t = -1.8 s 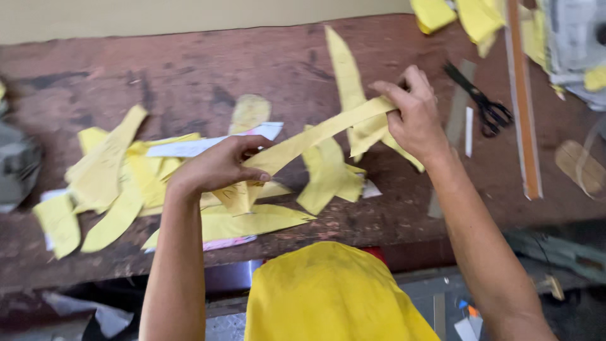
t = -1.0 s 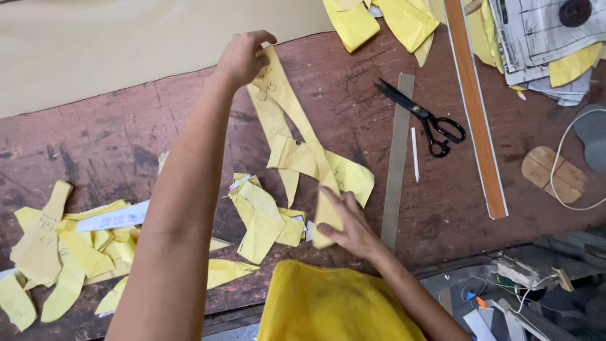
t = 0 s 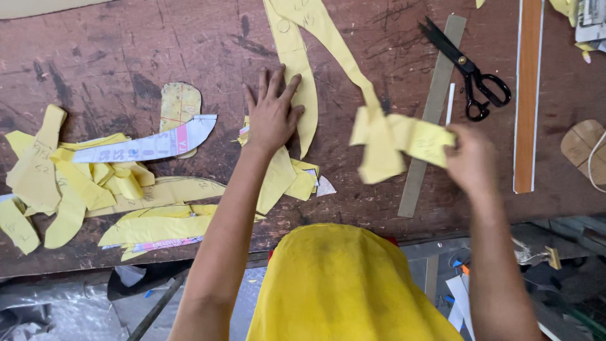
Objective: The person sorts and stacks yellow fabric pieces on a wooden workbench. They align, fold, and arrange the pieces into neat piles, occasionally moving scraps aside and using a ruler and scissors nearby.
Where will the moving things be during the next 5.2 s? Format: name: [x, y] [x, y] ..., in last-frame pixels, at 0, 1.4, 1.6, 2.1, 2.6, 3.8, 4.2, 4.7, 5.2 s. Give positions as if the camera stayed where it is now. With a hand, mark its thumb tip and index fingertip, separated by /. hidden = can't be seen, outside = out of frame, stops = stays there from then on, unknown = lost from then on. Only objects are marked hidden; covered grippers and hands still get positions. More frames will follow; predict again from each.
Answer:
long yellow pattern piece with narrow waist: [346, 60] [339, 64] [337, 63] [337, 64] [357, 73] [331, 53] [324, 53] [319, 46] [308, 24]
blade-shaped yellow pattern piece: [298, 71] [336, 113] [333, 104] [332, 96] [341, 93] [336, 75] [348, 75] [373, 71] [347, 44]
creased yellow pattern strip marked WS 52: [405, 134] [473, 106] stops
small boomerang-shaped yellow pattern piece: [279, 175] [279, 175] [279, 175] [279, 175] [279, 175] [279, 175] [279, 175] [279, 175] [298, 179]
left hand: [304, 112]/[299, 77] [330, 96]/[316, 55] [330, 81]/[317, 35] [327, 73]/[306, 28] [331, 67]/[310, 19] [312, 79]/[299, 42] [307, 61]/[299, 62] [291, 102]/[289, 68] [289, 171]/[276, 150]
right hand: [444, 147]/[448, 127] [355, 107]/[360, 77] [359, 115]/[357, 91] [364, 123]/[365, 97] [368, 154]/[374, 130] [408, 138]/[428, 113] [361, 150]/[372, 123] [342, 121]/[360, 87] [333, 140]/[339, 109]

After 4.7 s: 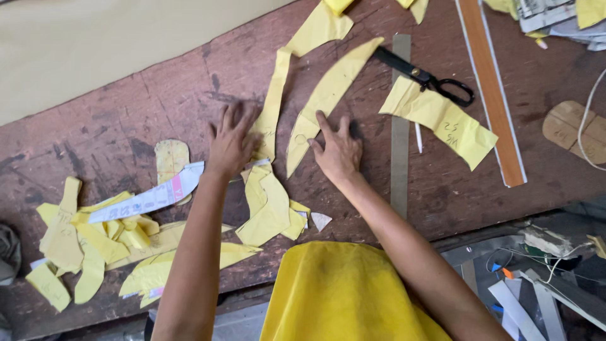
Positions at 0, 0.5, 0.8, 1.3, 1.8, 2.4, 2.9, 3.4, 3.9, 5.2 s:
long yellow pattern piece with narrow waist: [278, 81] [265, 64] [265, 64] [297, 94] [312, 97] [289, 106] [298, 83] [291, 72] [292, 71] [299, 74]
blade-shaped yellow pattern piece: [327, 95] [295, 77] [293, 92] [334, 106] [346, 83] [337, 115] [321, 76] [306, 63] [305, 62] [317, 62]
small boomerang-shaped yellow pattern piece: [273, 208] [282, 201] [286, 214] stops
left hand: [259, 133]/[252, 104] [268, 196]/[254, 177] [240, 142]/[235, 114] [327, 164]/[305, 130] [310, 87]/[310, 57] [296, 85]/[283, 52] [304, 87]/[284, 42] [294, 45]/outside [295, 46]/[288, 2] [305, 49]/[294, 2]
right hand: [309, 143]/[320, 110] [302, 162]/[302, 133] [303, 146]/[309, 117] [336, 161]/[339, 133] [347, 122]/[360, 94] [336, 128]/[337, 92] [308, 64]/[312, 27] [297, 34]/outside [296, 39]/[298, 6] [335, 151]/[346, 121]

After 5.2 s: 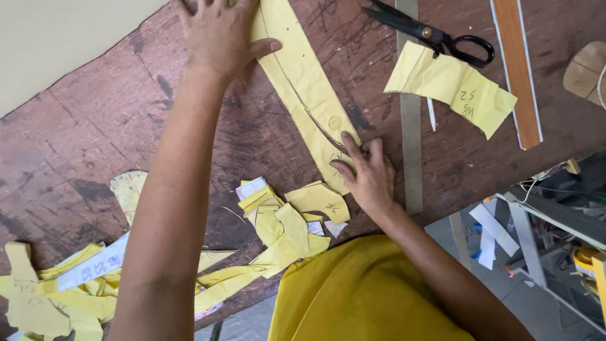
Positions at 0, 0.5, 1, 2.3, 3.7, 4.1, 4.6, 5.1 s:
long yellow pattern piece with narrow waist: [276, 81] [285, 78] [288, 81] [397, 85] [313, 91] [306, 91] stops
blade-shaped yellow pattern piece: [303, 71] [312, 71] [313, 74] [378, 69] [340, 75] [329, 73] [326, 71] [329, 75]
creased yellow pattern strip marked WS 52: [453, 83] [453, 83] [453, 83] [503, 32] [544, 16] stops
right hand: [334, 167]/[344, 134] [351, 162]/[357, 135] [361, 167]/[364, 141] [503, 39]/[519, 16] [359, 110]/[356, 104] [333, 94]/[330, 88] [341, 86]/[338, 83] [352, 98]/[350, 94]

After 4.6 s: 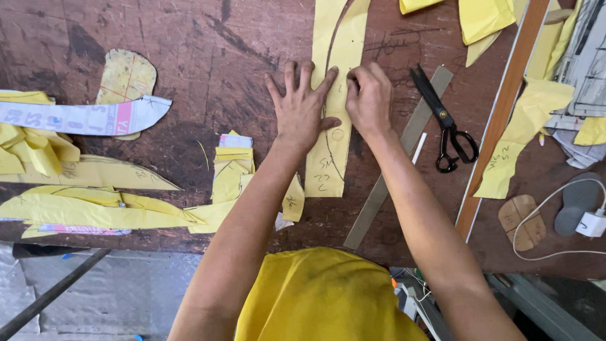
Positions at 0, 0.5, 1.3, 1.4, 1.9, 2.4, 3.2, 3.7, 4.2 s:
long yellow pattern piece with narrow waist: [319, 62] [320, 63] [322, 65] [323, 65] [324, 63] [325, 65] [372, 99] stops
blade-shaped yellow pattern piece: [347, 57] [347, 62] [350, 63] [350, 63] [351, 64] [352, 65] [397, 92] stops
left hand: [335, 127]/[333, 69] [337, 132]/[335, 66] [337, 134]/[338, 66] [336, 132]/[339, 64] [338, 133]/[339, 65] [337, 132]/[338, 66] [374, 215]/[389, 198] [396, 239]/[410, 223] [407, 240]/[414, 224]
right hand: [348, 85]/[348, 80] [352, 100]/[352, 94] [348, 105]/[348, 100] [350, 107]/[349, 101] [356, 104]/[356, 97] [378, 129]/[379, 121] [440, 193]/[444, 187] [534, 158]/[539, 153] [538, 142]/[551, 138]

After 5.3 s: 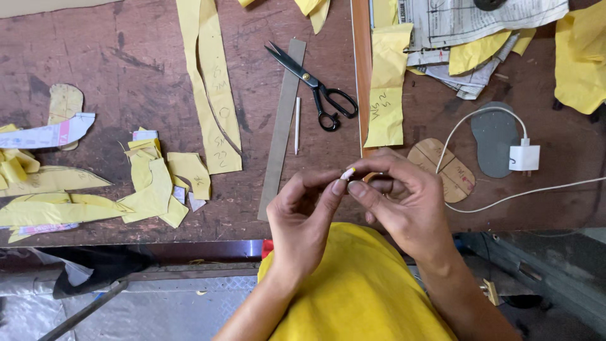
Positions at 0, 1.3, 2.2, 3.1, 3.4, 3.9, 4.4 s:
small paper-wrapped yellow crayon: [347, 174] [341, 171] [342, 175] [335, 182] [331, 177] [331, 176] [323, 173]
left hand: [339, 186]/[339, 175] [332, 185]/[334, 178] [339, 186]/[338, 180] [334, 191]/[333, 189] [330, 181]/[329, 182] [334, 185]/[335, 173] [323, 184]/[327, 176]
right hand: [358, 187]/[356, 170] [360, 175]/[351, 161] [353, 181]/[354, 170] [344, 186]/[342, 178] [339, 179]/[338, 172] [342, 177]/[337, 163] [334, 188]/[332, 177]

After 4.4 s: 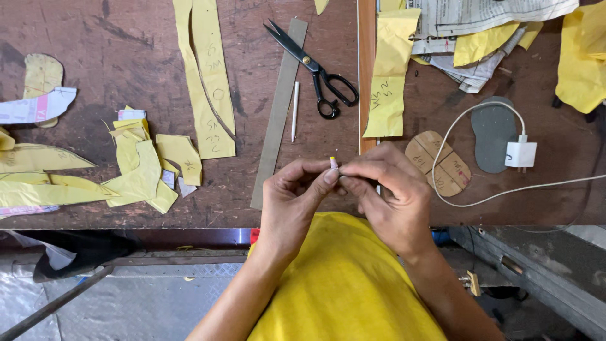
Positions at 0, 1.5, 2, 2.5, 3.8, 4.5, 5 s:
small paper-wrapped yellow crayon: [333, 164] [343, 168] [344, 170] [342, 172] [348, 182] [350, 182] [346, 179]
left hand: [332, 175]/[336, 167] [339, 183]/[341, 171] [341, 186]/[342, 175] [338, 181]/[335, 175] [313, 179]/[311, 175] [280, 176]/[281, 170] [248, 180]/[248, 173]
right hand: [344, 180]/[344, 168] [352, 173]/[344, 160] [353, 178]/[348, 167] [351, 179]/[344, 165] [356, 189]/[354, 179] [350, 191]/[351, 188] [351, 180]/[348, 180]

